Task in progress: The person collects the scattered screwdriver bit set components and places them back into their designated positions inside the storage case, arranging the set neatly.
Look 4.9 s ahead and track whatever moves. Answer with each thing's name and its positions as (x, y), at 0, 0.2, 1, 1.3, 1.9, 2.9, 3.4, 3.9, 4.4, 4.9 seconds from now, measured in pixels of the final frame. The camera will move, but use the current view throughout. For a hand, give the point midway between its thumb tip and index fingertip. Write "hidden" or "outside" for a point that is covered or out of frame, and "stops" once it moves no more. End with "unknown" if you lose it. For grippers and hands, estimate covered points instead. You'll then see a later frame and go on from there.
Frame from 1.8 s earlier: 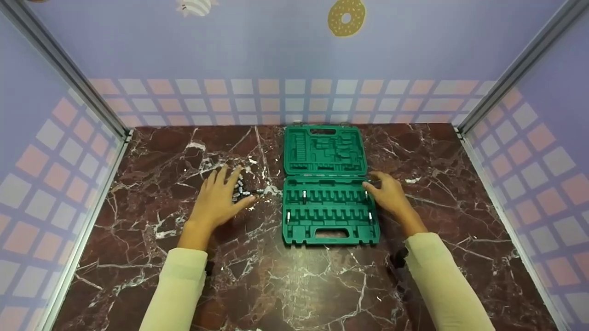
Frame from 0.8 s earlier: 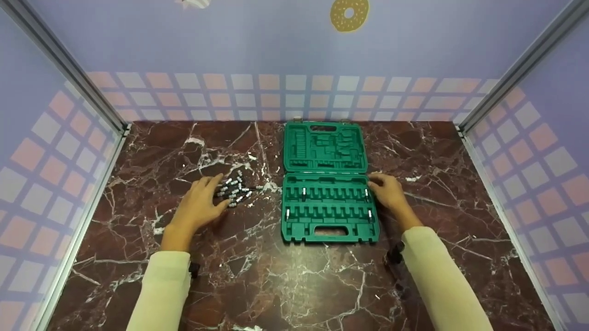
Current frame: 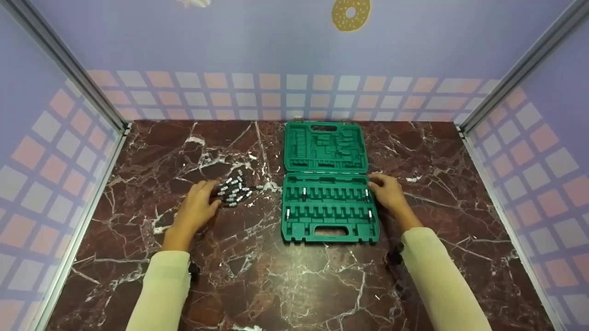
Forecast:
silver and black bit socket: hidden hidden (218, 193) (219, 193) (220, 194) (246, 192) (268, 191) (288, 192) (308, 194) (326, 195)
left hand: (217, 187) (217, 188) (218, 190) (219, 190) (218, 189) (245, 187) (268, 186) (287, 189) (307, 191) (324, 193)

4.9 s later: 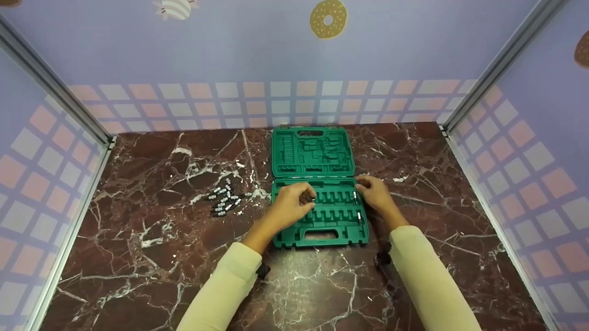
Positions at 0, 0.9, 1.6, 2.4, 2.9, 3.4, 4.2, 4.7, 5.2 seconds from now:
silver and black bit socket: (314, 200) (337, 203) (348, 207) (351, 212) stops
left hand: (312, 198) (335, 201) (346, 204) (350, 209) (350, 204) (348, 204) (338, 202) (311, 197) (280, 201)

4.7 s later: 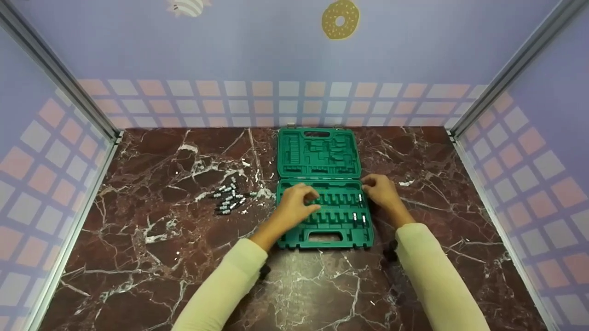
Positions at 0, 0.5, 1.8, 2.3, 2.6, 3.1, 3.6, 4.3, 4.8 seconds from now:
silver and black bit socket: hidden hidden hidden (226, 211) (225, 211) (225, 211) (227, 210) (250, 201) (274, 197)
left hand: (316, 199) (285, 201) (233, 204) (226, 208) (226, 208) (226, 208) (226, 206) (250, 198) (274, 194)

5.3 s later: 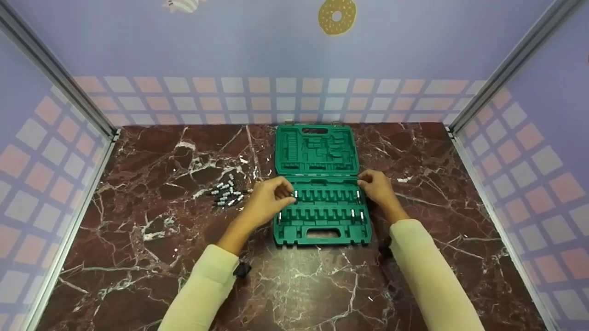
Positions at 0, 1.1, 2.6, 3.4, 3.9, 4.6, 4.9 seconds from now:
silver and black bit socket: (294, 196) (336, 203) (345, 211) stops
left hand: (291, 193) (333, 200) (344, 205) (342, 204) (343, 203) (335, 204) (321, 201)

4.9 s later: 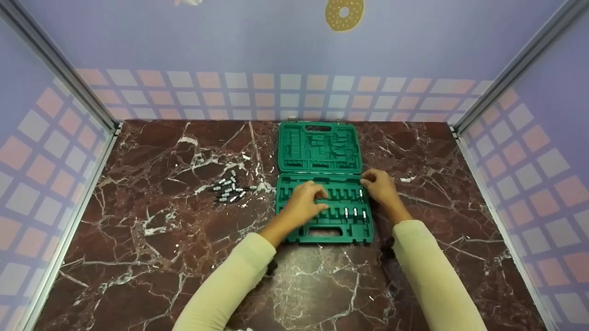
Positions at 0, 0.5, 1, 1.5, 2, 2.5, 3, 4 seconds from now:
left hand: (324, 199) (295, 200) (259, 199) (232, 196) (219, 199) stops

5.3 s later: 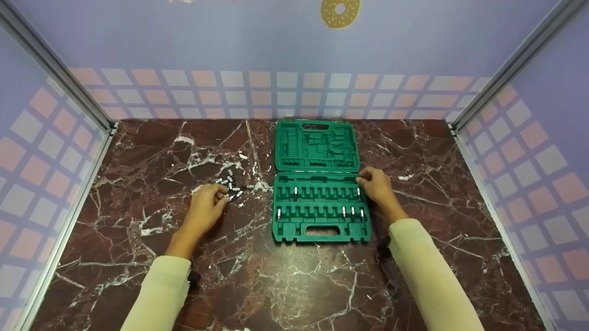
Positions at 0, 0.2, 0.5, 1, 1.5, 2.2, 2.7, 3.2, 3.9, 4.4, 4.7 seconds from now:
silver and black bit socket: (225, 196) (233, 195) (246, 193) (269, 194) (299, 198) (329, 202) (336, 206) (335, 208) stops
left hand: (225, 192) (232, 191) (244, 190) (267, 192) (297, 196) (328, 200) (335, 204) (336, 204) (335, 201) stops

